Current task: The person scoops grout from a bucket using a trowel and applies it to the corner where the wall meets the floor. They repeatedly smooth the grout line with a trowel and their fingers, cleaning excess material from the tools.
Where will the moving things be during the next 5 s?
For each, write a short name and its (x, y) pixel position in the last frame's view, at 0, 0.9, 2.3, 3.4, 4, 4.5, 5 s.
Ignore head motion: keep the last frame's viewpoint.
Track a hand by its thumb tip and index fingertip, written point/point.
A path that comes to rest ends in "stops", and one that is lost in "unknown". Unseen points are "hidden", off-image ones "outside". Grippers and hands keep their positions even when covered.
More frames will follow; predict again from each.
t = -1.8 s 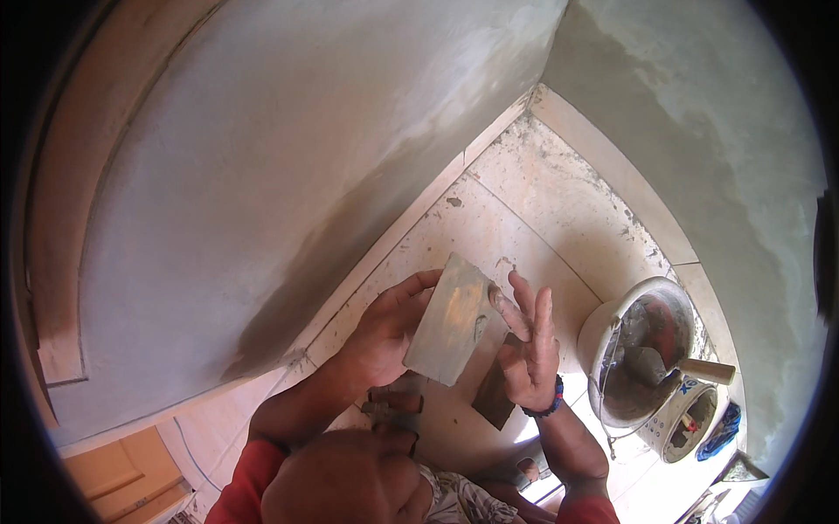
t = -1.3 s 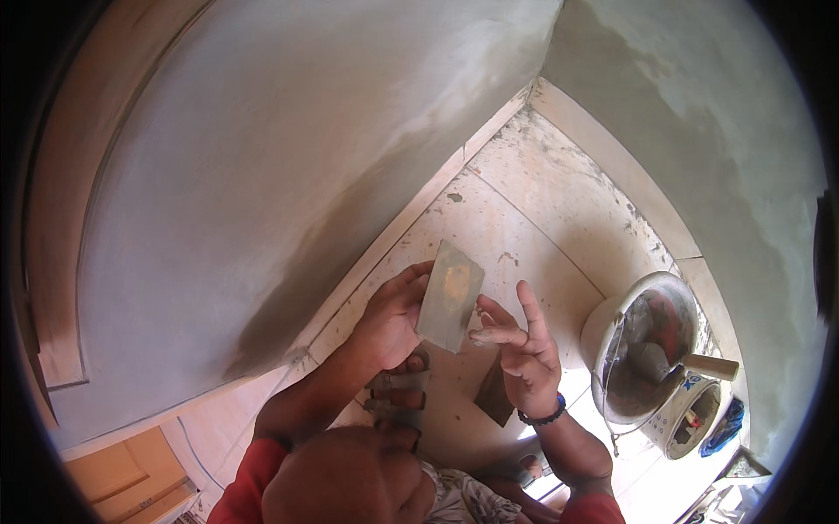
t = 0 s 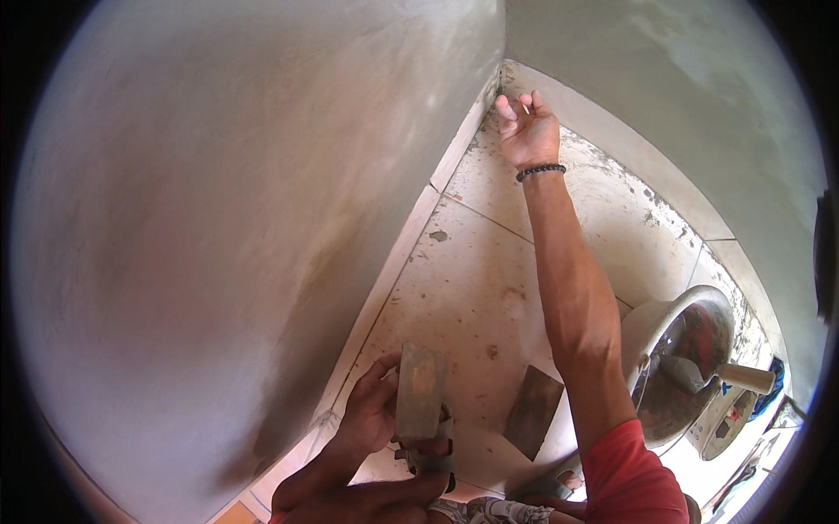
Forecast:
left hand: (396, 375)/(407, 358) (397, 379)/(407, 359) (387, 376)/(395, 358) stops
right hand: (534, 95)/(524, 98) (513, 118)/(515, 100) (498, 123)/(513, 101) (492, 125)/(500, 99) (505, 108)/(509, 89) (506, 123)/(512, 99) (504, 126)/(507, 100)

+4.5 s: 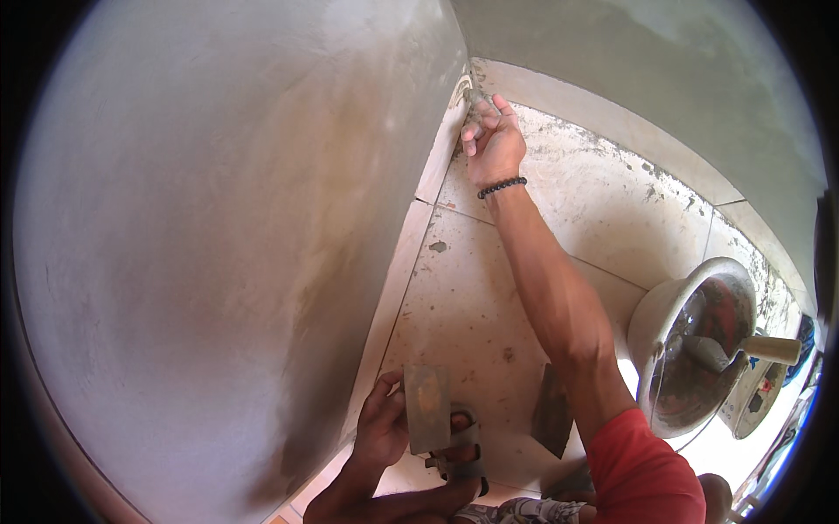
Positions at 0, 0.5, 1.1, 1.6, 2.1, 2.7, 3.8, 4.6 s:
grey rectangular flat scraper: (427, 409) (428, 407) (427, 407) (426, 408) (430, 409) (436, 389) (454, 397) (445, 403)
left hand: (399, 394)/(406, 376) (400, 392)/(408, 375) (398, 392)/(406, 375) (397, 393)/(405, 375) (399, 394)/(409, 376) (407, 382)/(431, 357) (422, 392)/(451, 380) (417, 404)/(455, 381)
right hand: (488, 120)/(491, 95) (486, 124)/(486, 96) (487, 107)/(488, 87) (481, 98)/(482, 69) (484, 113)/(480, 88) (529, 279)/(516, 212) (503, 433)/(502, 416) (551, 441)/(551, 351)

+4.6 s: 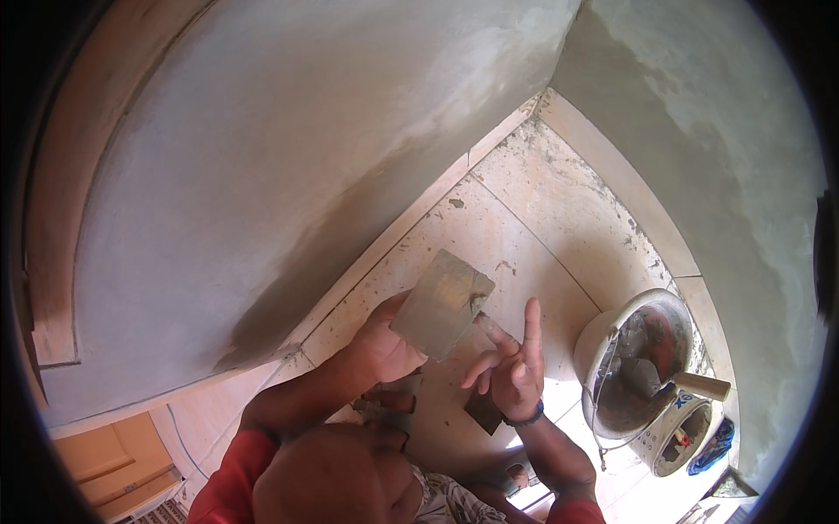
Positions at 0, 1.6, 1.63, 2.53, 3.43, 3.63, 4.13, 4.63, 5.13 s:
grey rectangular flat scraper: (443, 305) (439, 319) (440, 319) (432, 293) (419, 326) (416, 326) (411, 322) (411, 321) (405, 319)
left hand: (419, 296)/(458, 289) (418, 287)/(446, 286) (418, 285)/(446, 285) (408, 273)/(432, 280) (395, 304)/(417, 304) (390, 302)/(411, 303) (387, 299)/(403, 298) (385, 299)/(400, 297) (380, 298)/(394, 295)
right hand: (524, 370)/(532, 302) (501, 355)/(537, 287) (500, 355)/(536, 288) (545, 310)/(540, 260) (562, 131)/(553, 127) (556, 129)/(553, 119) (547, 124)/(547, 99) (531, 134)/(535, 115) (544, 117)/(546, 108)

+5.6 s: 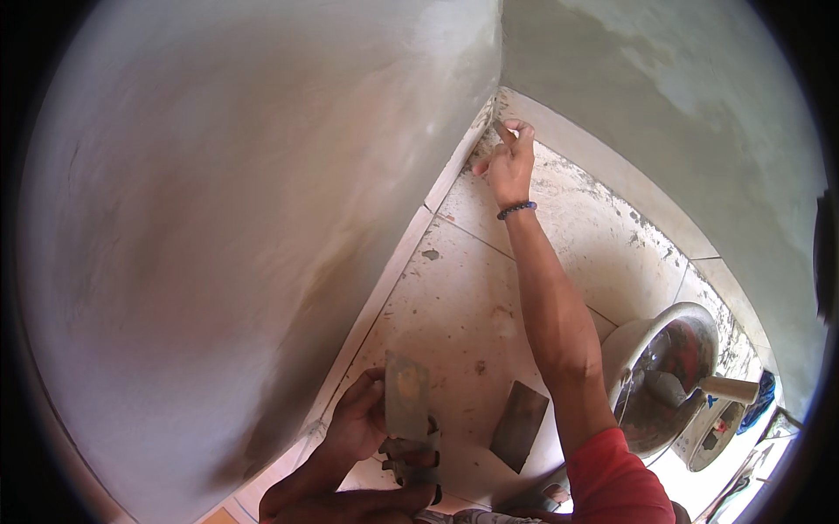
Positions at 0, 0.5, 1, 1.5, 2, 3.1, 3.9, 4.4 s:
grey rectangular flat scraper: (406, 396) (400, 397) (403, 396) (397, 396) (399, 396) (413, 407) (451, 419) (441, 419)
left hand: (375, 383)/(390, 372) (369, 382)/(387, 371) (371, 382)/(389, 371) (367, 383)/(386, 370) (370, 383)/(390, 369) (386, 393)/(410, 374) (426, 402)/(450, 390) (414, 401)/(439, 386)
right hand: (504, 150)/(507, 124) (495, 133)/(503, 115) (501, 134)/(504, 108) (499, 122)/(500, 108) (505, 141)/(508, 114) (489, 266)/(498, 233) (682, 370)/(670, 358) (667, 341)/(651, 328)

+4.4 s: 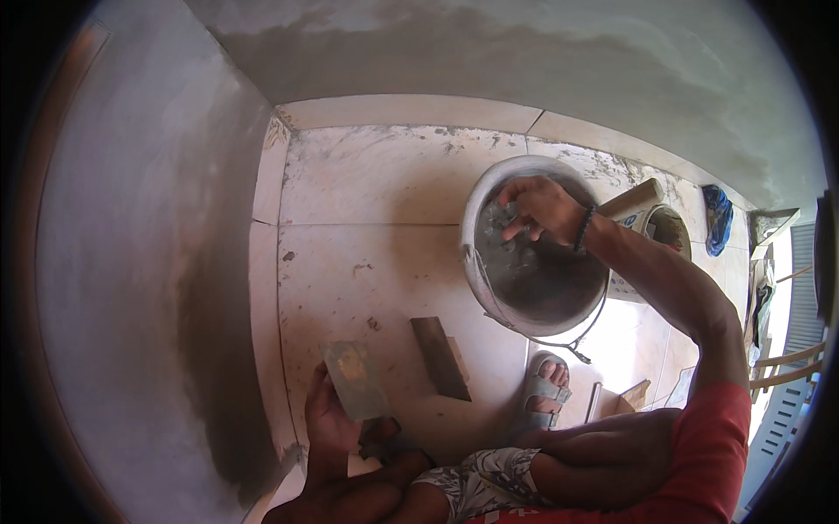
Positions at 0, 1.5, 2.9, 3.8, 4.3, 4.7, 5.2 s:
left hand: (321, 374)/(337, 354) (335, 374)/(343, 359) (313, 381)/(321, 371) stops
right hand: (525, 207)/(503, 207) (414, 116)/(391, 111) (309, 124)/(295, 124) (306, 131)/(302, 122) (290, 137)/(285, 125) (302, 128)/(300, 120) (285, 133)/(281, 120)

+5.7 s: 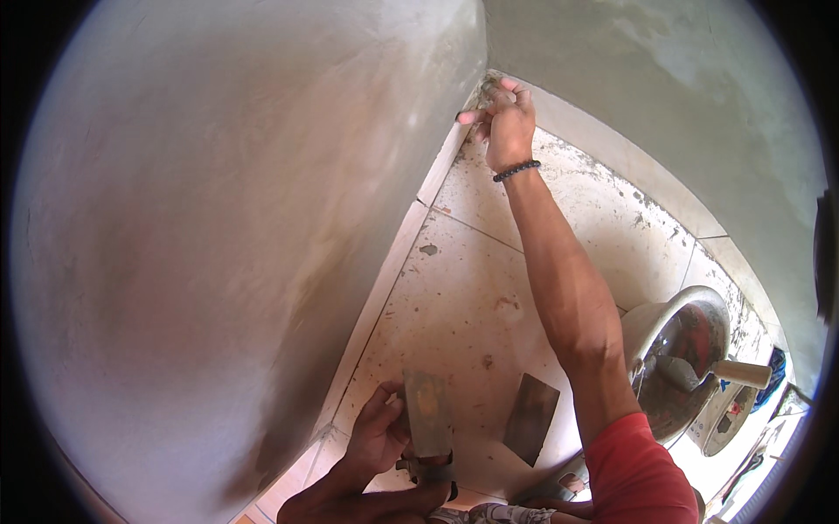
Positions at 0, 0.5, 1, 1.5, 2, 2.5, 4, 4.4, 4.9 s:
grey rectangular flat scraper: (429, 414) (428, 414) (428, 417) (444, 413) (458, 405) (704, 375) (670, 343) (675, 349) (671, 361)
left hand: (393, 398)/(408, 388) (394, 400)/(411, 391) (394, 401)/(410, 392) (415, 398)/(428, 383) (486, 374)/(507, 347) (721, 384)/(707, 336) (687, 331)/(683, 308) (697, 338)/(689, 312) (699, 352)/(686, 322)
right hand: (500, 98)/(498, 84) (498, 117)/(502, 94) (489, 103)/(492, 68) (510, 178)/(515, 136) (640, 447)/(613, 406) (630, 500)/(631, 485) outside/(613, 523) outside outside

